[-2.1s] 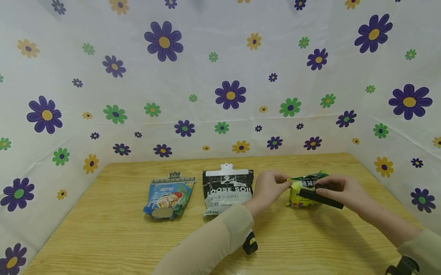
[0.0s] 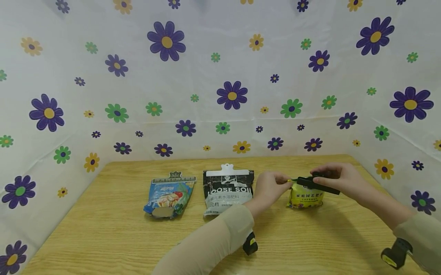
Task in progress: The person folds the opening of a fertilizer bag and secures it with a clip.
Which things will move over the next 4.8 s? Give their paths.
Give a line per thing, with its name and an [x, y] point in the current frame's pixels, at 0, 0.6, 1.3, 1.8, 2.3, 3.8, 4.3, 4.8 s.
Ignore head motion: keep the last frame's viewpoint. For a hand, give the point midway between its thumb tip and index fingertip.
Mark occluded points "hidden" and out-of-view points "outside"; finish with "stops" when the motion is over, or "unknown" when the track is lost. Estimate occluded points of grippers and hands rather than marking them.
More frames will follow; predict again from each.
black bag clip: [318, 184] [315, 181] [312, 177] stops

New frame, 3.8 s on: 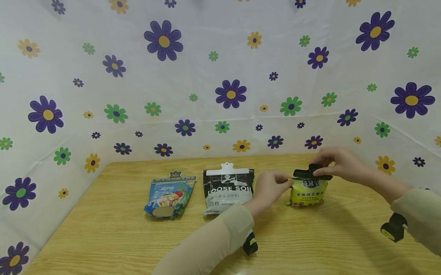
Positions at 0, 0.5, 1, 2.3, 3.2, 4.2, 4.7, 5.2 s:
right hand: [299, 168] [299, 169] [296, 172] [295, 173] [296, 174] [303, 173] [305, 174] [307, 176]

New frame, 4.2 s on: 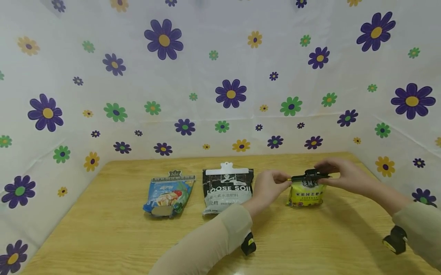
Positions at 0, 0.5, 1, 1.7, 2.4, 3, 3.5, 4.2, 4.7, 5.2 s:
black bag clip: [310, 176] [310, 176] [309, 175] [309, 174] [309, 174] [309, 174] [307, 173] [300, 171] [296, 170] [294, 171]
left hand: [281, 177] [281, 177] [280, 177] [279, 177] [279, 178] [278, 176] [277, 176] [270, 177] stops
right hand: [302, 173] [305, 175] [306, 176] [309, 177] [310, 177] [311, 177] [310, 177] [302, 175] stops

